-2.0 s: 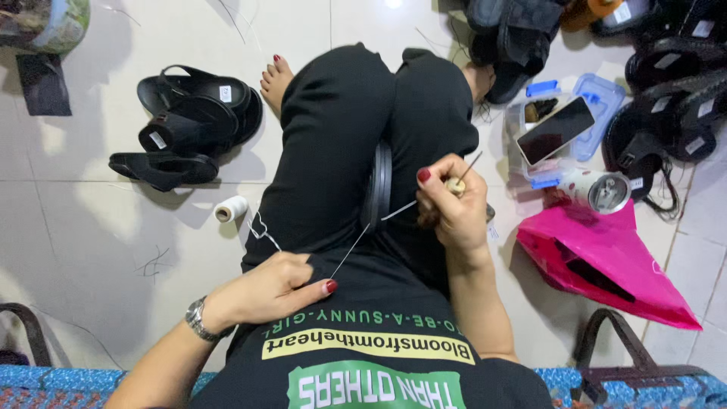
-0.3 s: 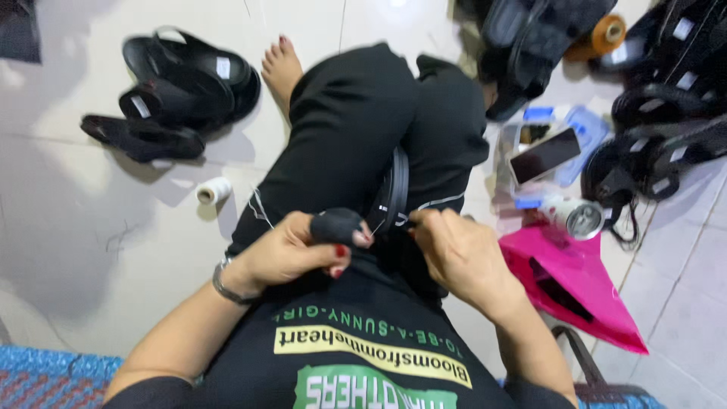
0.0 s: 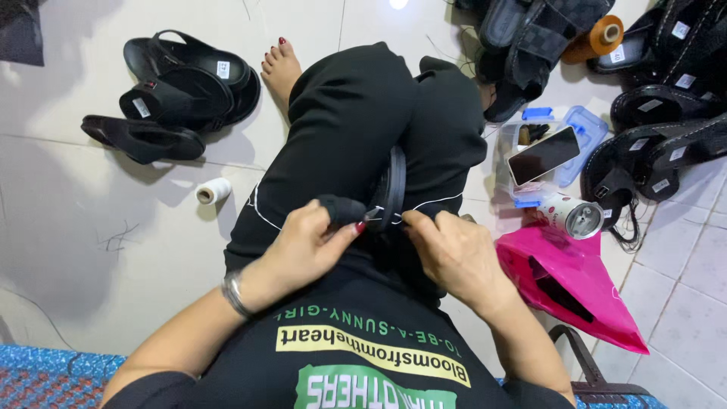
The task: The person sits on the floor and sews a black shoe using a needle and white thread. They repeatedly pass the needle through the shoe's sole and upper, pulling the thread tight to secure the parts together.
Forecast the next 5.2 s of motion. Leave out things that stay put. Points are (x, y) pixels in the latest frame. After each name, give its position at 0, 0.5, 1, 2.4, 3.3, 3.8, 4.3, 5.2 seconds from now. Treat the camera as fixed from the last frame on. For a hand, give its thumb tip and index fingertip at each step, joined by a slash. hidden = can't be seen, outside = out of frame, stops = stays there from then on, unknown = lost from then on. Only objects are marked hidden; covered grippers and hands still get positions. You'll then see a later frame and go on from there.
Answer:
black sandal: (392, 185) (392, 185) (394, 171) (395, 181) (388, 169) (381, 162) (381, 162) (395, 173)
wooden-handled sewing awl: (403, 223) (478, 270) (448, 242) (459, 236) (396, 200) (431, 228) (438, 234) (412, 221)
white thread: (389, 220) (385, 220) (400, 224) (397, 214) (286, 220) (379, 223) (357, 217) (380, 224)
left hand: (373, 245)/(368, 224) (376, 248)/(359, 190) (405, 232)/(396, 197) (359, 246)/(343, 230) (382, 249)/(351, 225) (325, 237)/(324, 216) (138, 158)/(103, 148) (382, 243)/(389, 181)
right hand: (413, 234)/(403, 220) (442, 278)/(447, 234) (417, 249)/(418, 239) (442, 237)/(439, 207) (374, 198)/(395, 175) (406, 230)/(422, 204) (430, 247)/(411, 224) (421, 240)/(394, 227)

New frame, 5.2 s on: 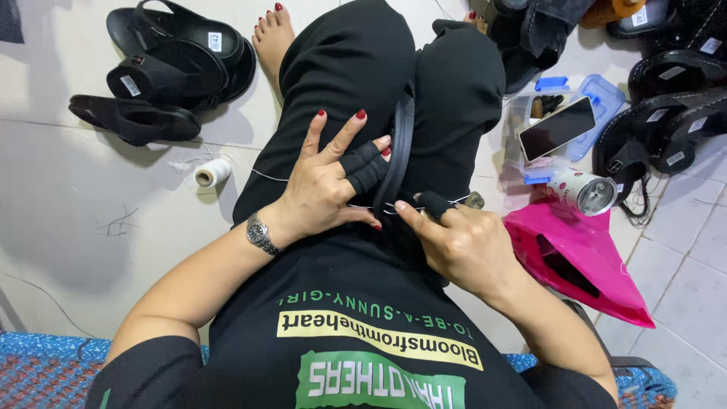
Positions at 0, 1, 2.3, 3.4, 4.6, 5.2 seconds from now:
black sandal: (399, 153) (395, 152) (390, 166) (386, 168) (386, 168) (395, 164)
wooden-handled sewing awl: (418, 206) (396, 210) (440, 243) (667, 262) hidden (433, 221)
white thread: (384, 209) (375, 206) (386, 229) (365, 219) (377, 218) (372, 215)
left hand: (386, 229)/(394, 163) (364, 229)/(368, 207) (381, 234)/(358, 220) (244, 174)/(225, 162) (194, 177)/(182, 183) (380, 240)/(391, 164)
right hand: (428, 225)/(399, 213) (408, 228)/(401, 212) (404, 258)/(409, 259) (652, 228)/(649, 247) (521, 209)/(541, 186) (429, 239)/(398, 217)

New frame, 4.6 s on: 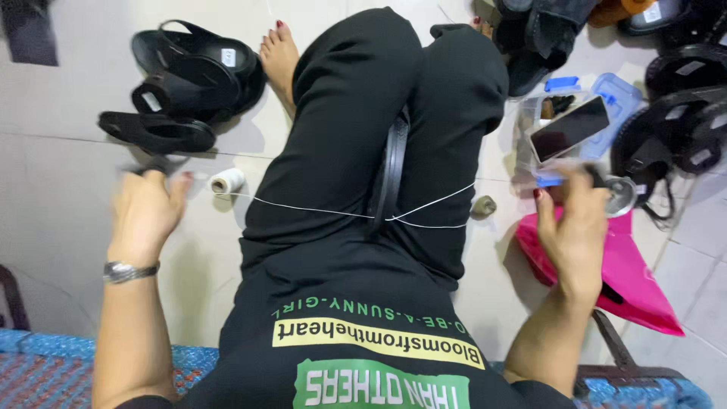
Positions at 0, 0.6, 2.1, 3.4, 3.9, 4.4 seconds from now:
wooden-handled sewing awl: hidden (435, 219) (403, 223) (444, 238) (418, 221) hidden
left hand: (206, 181)/(196, 187) (384, 239)/(392, 162) (344, 240)/(334, 230) (391, 236)/(362, 221) (371, 245)/(362, 201) (240, 189)/(245, 167)
right hand: (529, 206)/(548, 181) (432, 236)/(401, 215) (407, 237)/(403, 221) (402, 259)/(409, 251) (421, 239)/(408, 226) unknown

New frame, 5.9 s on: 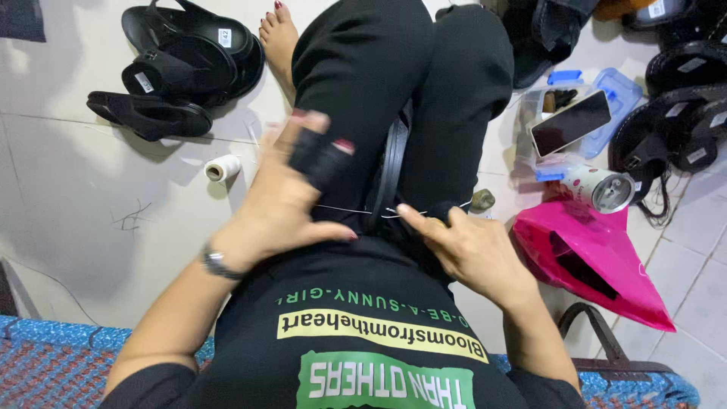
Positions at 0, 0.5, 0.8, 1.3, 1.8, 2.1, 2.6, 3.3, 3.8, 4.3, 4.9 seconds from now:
wooden-handled sewing awl: (429, 222) (424, 220) (394, 210) (399, 222) (411, 229) (439, 243) (445, 257) (600, 241) (467, 205) (562, 190) (438, 213)
white thread: (366, 211) (366, 211) (366, 211) (377, 216) (395, 219) (382, 213) (392, 221) (382, 214) (380, 218) (387, 210) (386, 209)
left hand: (347, 239)/(339, 147) (379, 243)/(385, 168) (379, 243)/(377, 169) (356, 239)/(366, 217) (381, 242)/(363, 211) (362, 240)/(341, 177) (380, 240)/(369, 186) (282, 195)/(262, 213) (357, 241)/(338, 213) (217, 183)/(203, 194) (375, 243)/(388, 162)
right hand: (428, 241)/(407, 211) (428, 239)/(398, 214) (398, 233)/(394, 211) (404, 237)/(405, 219) (444, 263)/(423, 239) (411, 257)/(420, 222) (436, 265)/(429, 262) (583, 238)/(582, 232) (455, 213)/(450, 217) (525, 191)/(536, 171) (427, 236)/(404, 207)

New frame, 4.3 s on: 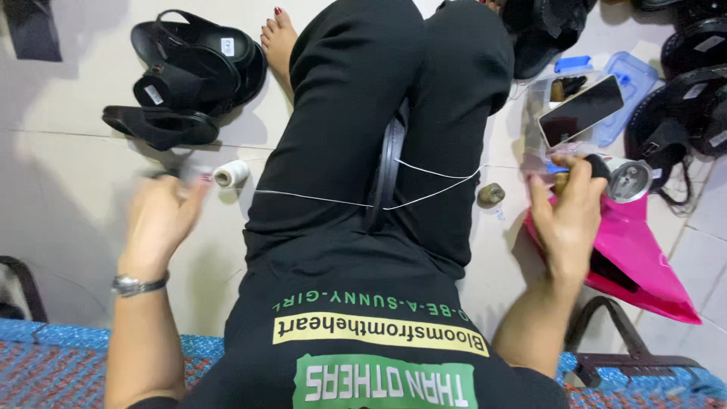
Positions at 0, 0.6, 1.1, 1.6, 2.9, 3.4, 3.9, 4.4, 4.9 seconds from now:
black sandal: (389, 168) (389, 167) (387, 169) (390, 168) (394, 137) (384, 162) stops
wooden-handled sewing awl: (561, 180) (433, 208) (387, 203) (395, 209) (421, 231) (436, 218) (451, 205) (466, 192) (444, 207)
white thread: (384, 208) (382, 206) (382, 206) (374, 202) (386, 236) (380, 219) stops
left hand: (216, 188)/(204, 199) (372, 241)/(380, 158) (379, 239)/(378, 160) (355, 222)/(360, 198) (380, 245)/(364, 207) (339, 224)/(335, 195) (315, 214)/(316, 191) (340, 240)/(320, 231) (213, 185)/(188, 178)
right hand: (524, 182)/(534, 161) (424, 231)/(399, 203) (394, 223)/(389, 204) (403, 226)/(399, 209) (393, 260)/(401, 258) (417, 231)/(410, 220) (510, 230)/(504, 220) (447, 197)/(443, 205) (493, 220)/(479, 189)

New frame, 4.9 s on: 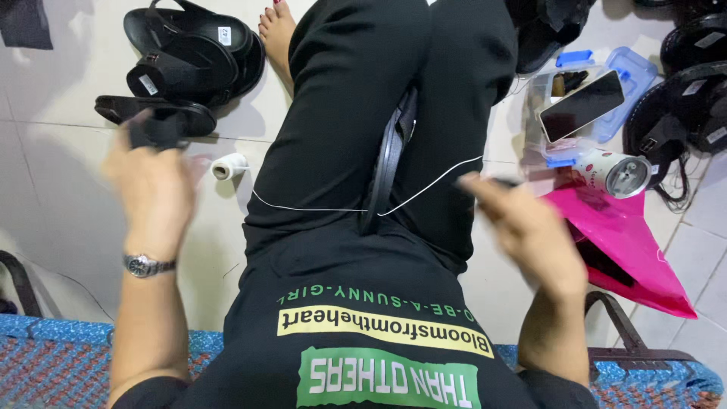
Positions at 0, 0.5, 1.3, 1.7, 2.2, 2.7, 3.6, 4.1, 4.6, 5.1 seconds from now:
black sandal: (389, 157) (387, 158) (397, 157) (389, 157) (381, 158) (393, 135) (388, 153) stops
wooden-handled sewing awl: (447, 202) (425, 217) (402, 213) (391, 211) (430, 237) (433, 249) (667, 242) (470, 212) (480, 192) (424, 213)
white thread: (377, 212) (379, 214) (386, 211) (382, 209) (376, 211) (382, 221) (372, 216) (389, 221) (375, 221) hidden
left hand: (210, 181)/(184, 173) (370, 242)/(377, 167) (346, 254)/(354, 245) (381, 239)/(354, 215) (358, 248)/(329, 200) (384, 243)/(357, 220) (211, 157)/(186, 151) (335, 234)/(348, 205) (251, 268)/(219, 275) unknown
right hand: (495, 215)/(482, 185) (419, 234)/(388, 212) (404, 235)/(410, 223) (401, 228)/(392, 213) (406, 253)/(410, 218) (422, 262)/(420, 260) (669, 227)/(658, 245) (454, 225)/(445, 231) (450, 188)/(461, 180) (415, 232)/(391, 208)

